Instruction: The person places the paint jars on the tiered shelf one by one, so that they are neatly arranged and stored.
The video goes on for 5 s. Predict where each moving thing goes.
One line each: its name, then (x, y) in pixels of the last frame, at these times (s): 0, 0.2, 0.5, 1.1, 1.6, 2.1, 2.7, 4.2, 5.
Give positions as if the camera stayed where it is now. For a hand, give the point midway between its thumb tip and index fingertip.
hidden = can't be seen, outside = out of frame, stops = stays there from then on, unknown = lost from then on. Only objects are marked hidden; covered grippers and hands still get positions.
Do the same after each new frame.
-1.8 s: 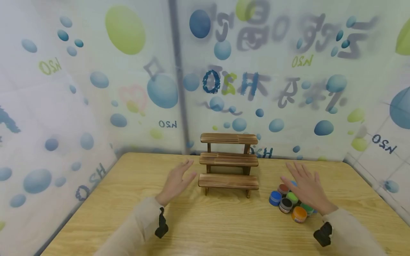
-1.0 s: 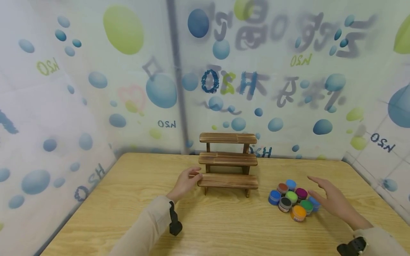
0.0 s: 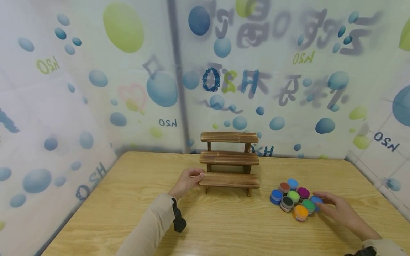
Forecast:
light blue paint jar: (316, 203) (316, 203) (316, 203) (316, 202) (322, 200) (318, 181) (289, 162) (218, 132) (209, 133)
right hand: (311, 198) (311, 199) (310, 199) (310, 201) (317, 198) (314, 179) (283, 159) (214, 131) (205, 132)

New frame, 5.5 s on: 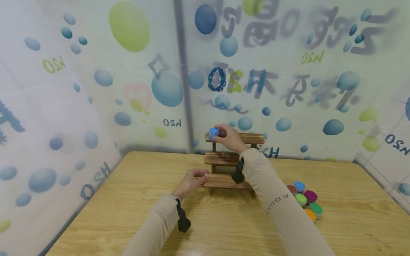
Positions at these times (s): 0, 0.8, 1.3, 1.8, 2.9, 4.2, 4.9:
right hand: (210, 133) (212, 130) (218, 130) (237, 147) (302, 179) (304, 194) (303, 194)

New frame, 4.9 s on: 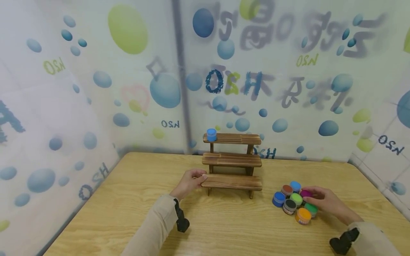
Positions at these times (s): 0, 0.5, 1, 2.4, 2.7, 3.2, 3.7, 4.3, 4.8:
magenta paint jar: (306, 194) (307, 193) (307, 185) (254, 152) (241, 147) (231, 137) (230, 134) stops
right hand: (299, 194) (303, 190) (303, 180) (248, 149) (236, 143) (225, 135) (225, 130) stops

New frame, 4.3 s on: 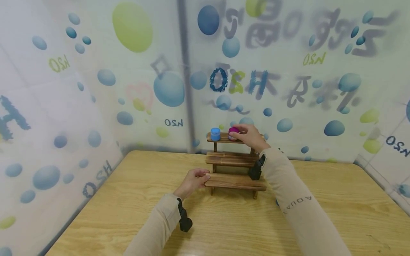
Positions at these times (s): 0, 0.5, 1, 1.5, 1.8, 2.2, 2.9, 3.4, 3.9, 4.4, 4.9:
right hand: (228, 130) (228, 131) (228, 131) (229, 132) (230, 132) (237, 133) (262, 148) (292, 179) (311, 197) (311, 206) (310, 205)

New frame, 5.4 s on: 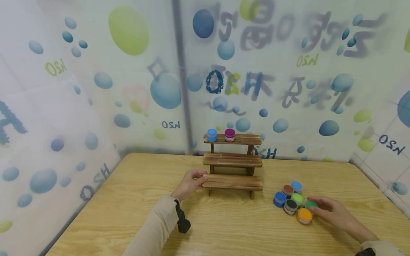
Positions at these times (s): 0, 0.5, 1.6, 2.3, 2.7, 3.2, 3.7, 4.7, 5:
dark green paint jar: (311, 207) (311, 207) (315, 187) (289, 165) (267, 157) (253, 144) (250, 138) stops
right hand: (305, 202) (305, 204) (311, 183) (284, 162) (262, 153) (248, 140) (247, 135) stops

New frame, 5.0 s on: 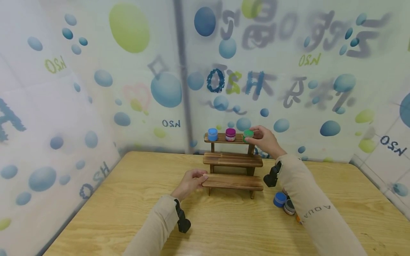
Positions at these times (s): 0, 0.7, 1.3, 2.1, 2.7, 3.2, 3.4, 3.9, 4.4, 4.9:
right hand: (244, 134) (245, 134) (257, 130) (282, 155) (296, 186) (299, 200) (300, 203) (301, 207) (299, 210) (298, 214)

